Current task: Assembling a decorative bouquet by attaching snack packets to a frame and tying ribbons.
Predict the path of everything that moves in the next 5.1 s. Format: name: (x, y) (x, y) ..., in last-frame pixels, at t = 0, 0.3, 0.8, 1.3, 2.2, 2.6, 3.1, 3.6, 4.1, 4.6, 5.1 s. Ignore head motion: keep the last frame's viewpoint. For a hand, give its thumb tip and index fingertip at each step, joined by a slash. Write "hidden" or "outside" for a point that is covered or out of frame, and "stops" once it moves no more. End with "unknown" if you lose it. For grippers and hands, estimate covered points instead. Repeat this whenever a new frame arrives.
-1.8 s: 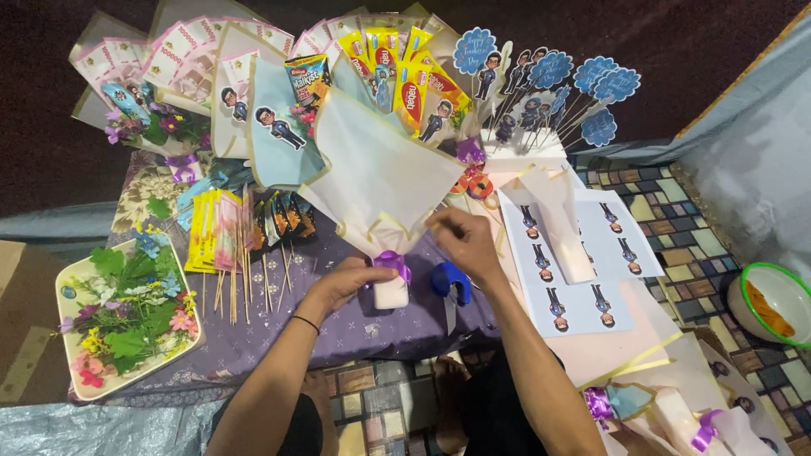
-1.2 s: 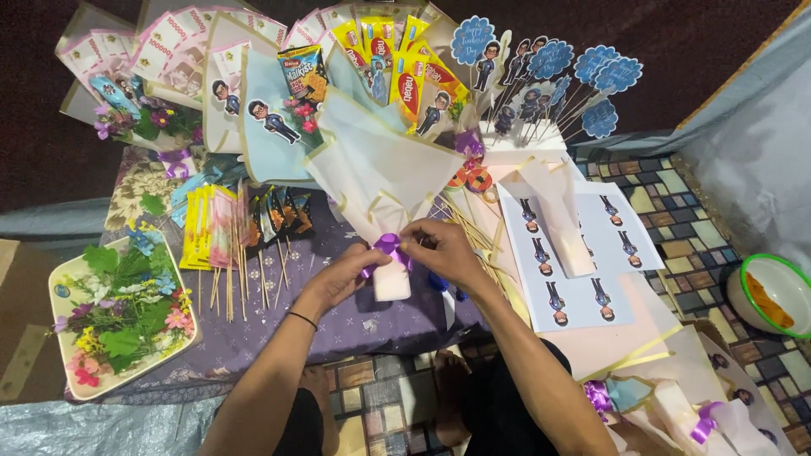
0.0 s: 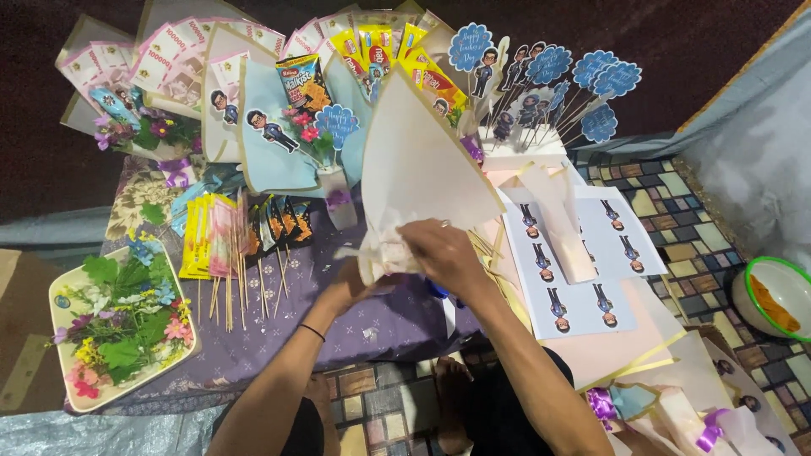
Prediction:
white gold-edged bouquet wrapper with purple ribbon: (418, 196) (428, 213) (416, 234) (405, 239) (383, 225) (380, 227) (380, 229) (379, 228) (386, 228) (375, 227) (375, 227)
Malkist snack packet on a skewer: hidden hidden hidden hidden hidden hidden (269, 223) (282, 230) (333, 238) (406, 235) (448, 205)
left hand: (402, 289)/(386, 256) (388, 267)/(394, 249) (372, 256)/(385, 248) (390, 283)/(387, 267) (396, 287)/(379, 275) (291, 259)/(276, 267) (292, 273)/(297, 280) (319, 287)/(316, 285) (360, 305)/(345, 304) (384, 301)/(378, 299) (381, 278)/(362, 294)
right hand: (412, 241)/(400, 234) (399, 263)/(388, 262) (401, 256)/(386, 254) (408, 238)/(396, 243) (410, 255)/(397, 253) (408, 250)/(396, 250) (405, 250)/(393, 249) (406, 247)/(394, 245) (392, 244)/(382, 237) (410, 226)/(414, 214) (459, 191)/(469, 185)

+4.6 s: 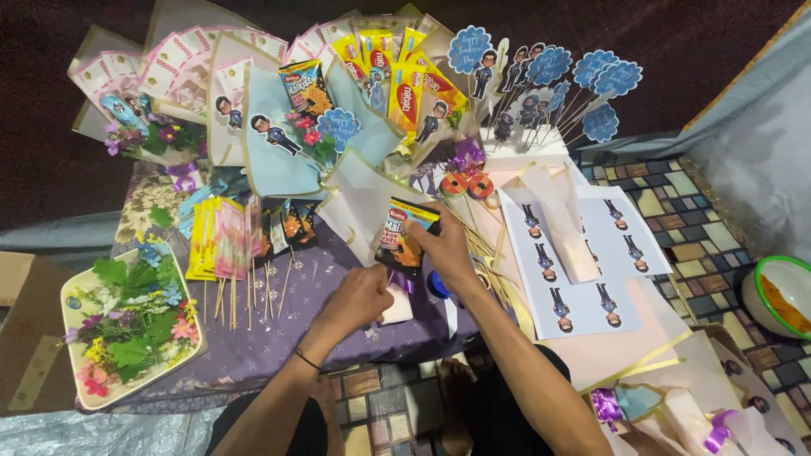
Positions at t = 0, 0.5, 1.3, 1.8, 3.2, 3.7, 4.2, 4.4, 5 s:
white gold-edged bouquet wrapper with purple ribbon: (374, 225) (374, 225) (395, 227) (409, 237) (430, 254) (425, 254) stops
Malkist snack packet on a skewer: (405, 234) (448, 203) (480, 174) (437, 196) (406, 214) (416, 208) (422, 206) stops
left hand: (385, 300)/(379, 297) (382, 277)/(363, 293) (410, 295)/(393, 281) (413, 314)/(399, 289) (415, 324)/(409, 292) (405, 319)/(401, 294) (383, 332)/(379, 310) (391, 311)/(385, 308) (397, 317)/(394, 294)
right hand: (409, 225)/(412, 213) (458, 189)/(468, 184) (493, 166)/(514, 156) (438, 192)/(447, 172) (409, 205)/(412, 188) (416, 203)/(424, 183) (421, 199)/(429, 180) stops

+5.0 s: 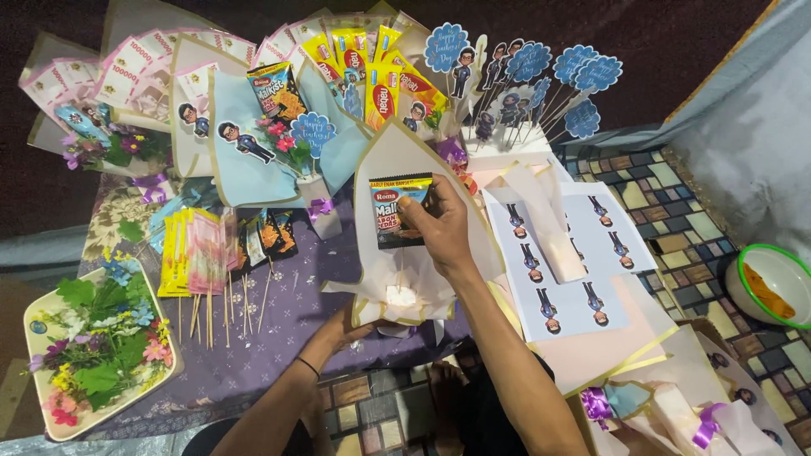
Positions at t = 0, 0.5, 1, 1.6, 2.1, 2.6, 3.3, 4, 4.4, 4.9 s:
white gold-edged bouquet wrapper with purple ribbon: (405, 258) (407, 256) (408, 257) (405, 256) (407, 247) (411, 223) (423, 204) (427, 187) (426, 191) (431, 242)
Malkist snack packet on a skewer: (402, 212) (394, 215) (380, 220) (372, 228) (376, 220) (375, 200) (396, 182) (405, 159) (410, 163) (422, 201)
cartoon teacher cutout on a skewer: (484, 127) (484, 127) (484, 127) (484, 127) (484, 127) (484, 127) (484, 127) (497, 133) stops
left hand: (384, 325)/(380, 301) (396, 319)/(386, 297) (394, 323)/(387, 294) (399, 316)/(386, 290) (398, 317)/(388, 289) (415, 305)/(396, 273) (419, 285)/(421, 280) (418, 266)/(419, 262) (417, 269)/(417, 263) (423, 295)/(421, 300)
right hand: (400, 203)/(408, 184) (393, 207)/(401, 190) (381, 213)/(388, 195) (375, 221)/(381, 205) (392, 207)/(401, 174) (524, 172)/(518, 165) (535, 175)/(531, 165) (497, 144)/(502, 130) (493, 145)/(497, 136) (501, 138)/(501, 132)

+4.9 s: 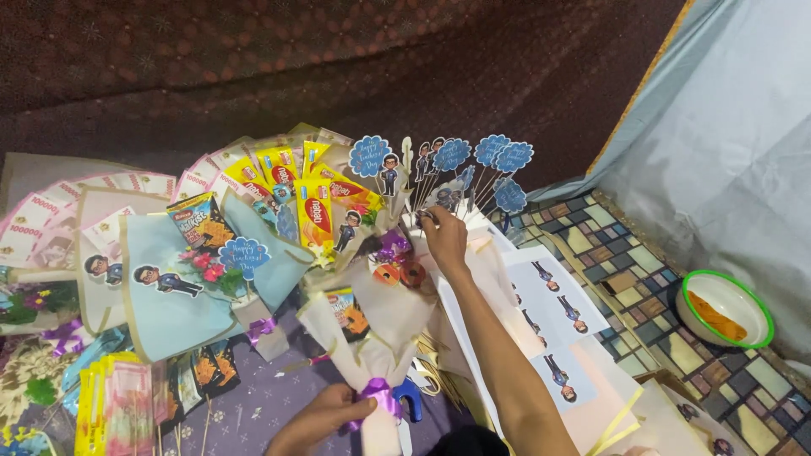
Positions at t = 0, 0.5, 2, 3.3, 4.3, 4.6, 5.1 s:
white gold-edged bouquet wrapper with purple ribbon: (370, 345) (368, 357) (368, 357) (377, 345) (373, 364) (344, 343) (312, 324)
Malkist snack packet on a skewer: (345, 315) (365, 330) (365, 330) hidden (369, 345) (316, 335) (279, 327)
cartoon teacher cutout on a skewer: (423, 220) (423, 224) (436, 248) (424, 291) (440, 291) (419, 311) (371, 346)
left hand: (372, 405)/(372, 408) (396, 291)/(397, 292) (333, 332)/(323, 336) (398, 396)/(380, 376) (391, 451)/(389, 419) (367, 432)/(371, 432) (323, 411)/(304, 387)
right hand: (426, 219)/(426, 212) (421, 223)/(420, 216) (445, 234)/(442, 233) (429, 276)/(426, 268) (448, 271)/(448, 259) (427, 291)/(426, 276) (375, 325)/(368, 314)

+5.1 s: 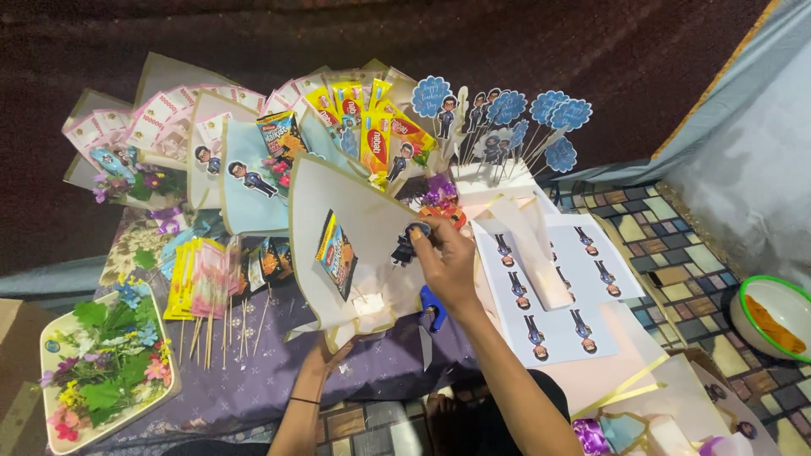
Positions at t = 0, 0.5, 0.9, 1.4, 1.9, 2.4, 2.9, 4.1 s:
cartoon teacher cutout on a skewer: (411, 243) (399, 251) (398, 248) (402, 242) (406, 240) (405, 242) (404, 241) (398, 257)
left hand: (360, 338)/(347, 318) (366, 335)/(352, 313) (379, 330)/(364, 304) (376, 334)/(365, 308) (374, 336)/(362, 308) (375, 335)/(363, 307) (371, 334)/(367, 316) (370, 336)/(369, 320)
right hand: (416, 234)/(412, 224) (404, 240)/(399, 235) (404, 238)/(400, 233) (407, 232)/(404, 227) (413, 228)/(410, 223) (411, 231)/(407, 228) (413, 230)/(409, 229) (405, 244)/(402, 246)

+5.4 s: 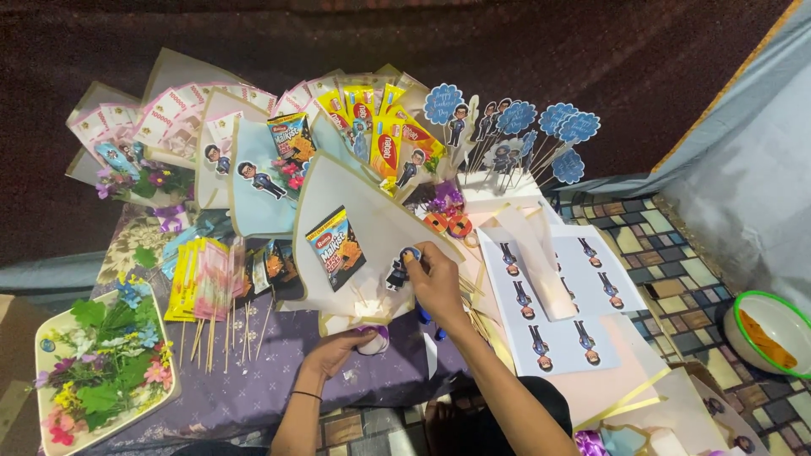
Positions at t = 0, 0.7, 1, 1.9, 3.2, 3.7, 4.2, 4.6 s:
white gold-edged bouquet wrapper with purple ribbon: (362, 257) (366, 263) (373, 273) (374, 269) (371, 268) stops
Malkist snack packet on a skewer: (336, 248) (341, 248) (347, 254) (354, 246) (378, 236) (381, 238) (382, 236) (376, 246)
cartoon teacher cutout on a skewer: (402, 267) (405, 282) (406, 287) (405, 286) (410, 277) stops
left hand: (371, 337)/(377, 329) (375, 341)/(379, 322) (376, 341)/(380, 328) (376, 340)/(381, 324) (377, 339)/(382, 335) (378, 344)/(370, 312) (379, 343)/(370, 312) (376, 342)/(379, 327)
right hand: (409, 259)/(406, 258) (380, 249)/(367, 222) (355, 246)/(333, 215) (352, 228)/(355, 226) (377, 220)/(381, 207) (376, 219)/(383, 211) (379, 217)/(385, 209) (379, 226)/(380, 224)

